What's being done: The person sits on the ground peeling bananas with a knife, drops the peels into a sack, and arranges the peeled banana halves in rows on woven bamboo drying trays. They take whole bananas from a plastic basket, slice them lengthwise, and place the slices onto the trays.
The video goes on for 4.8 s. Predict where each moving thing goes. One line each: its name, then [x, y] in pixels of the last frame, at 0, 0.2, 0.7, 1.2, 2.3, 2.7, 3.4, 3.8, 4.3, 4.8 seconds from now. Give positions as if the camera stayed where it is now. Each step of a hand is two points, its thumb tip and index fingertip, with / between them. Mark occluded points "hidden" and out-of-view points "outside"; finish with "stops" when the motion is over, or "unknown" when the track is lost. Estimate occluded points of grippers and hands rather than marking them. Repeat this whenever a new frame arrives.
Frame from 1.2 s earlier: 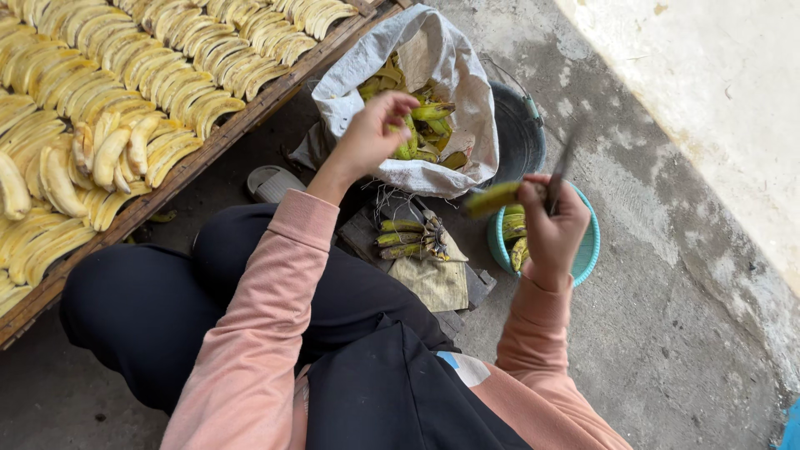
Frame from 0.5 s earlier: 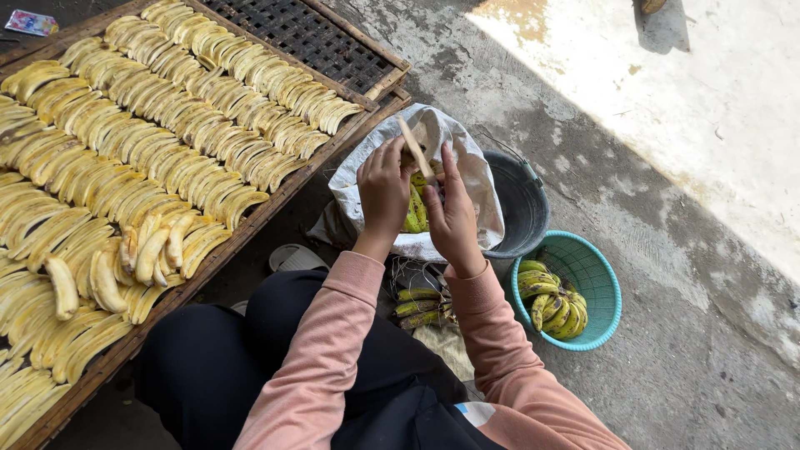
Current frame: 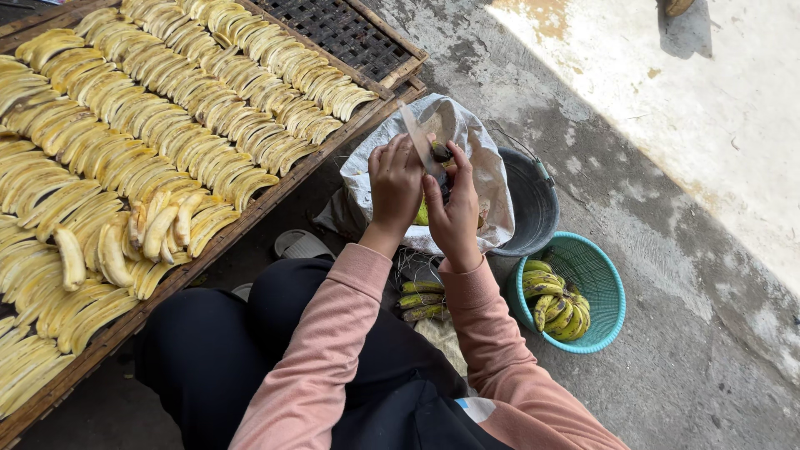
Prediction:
kitchen knife: [422, 145] [445, 136] [448, 171] [432, 164] [437, 108] [428, 112] [464, 122] [461, 133] [468, 106] [469, 138]
small banana: [432, 150] [438, 151] [357, 127] [380, 144] [412, 156] [404, 161] [404, 180] [388, 175] [388, 175] [343, 135]
left hand: [428, 159]/[429, 133] [430, 158]/[431, 137] [347, 126]/[333, 104] [382, 138]/[376, 137] [400, 149]/[414, 143] [395, 150]/[405, 145] [397, 161]/[415, 143] [347, 141]/[374, 140] [364, 141]/[395, 140] [334, 126]/[321, 110]
right hand: [429, 176]/[454, 144] [449, 159]/[449, 145] [459, 162]/[442, 176] [437, 173]/[440, 144] [422, 144]/[420, 141] [417, 147]/[415, 146] [445, 135]/[440, 138] [444, 153]/[450, 136] [444, 144]/[444, 143] [462, 164]/[470, 160]

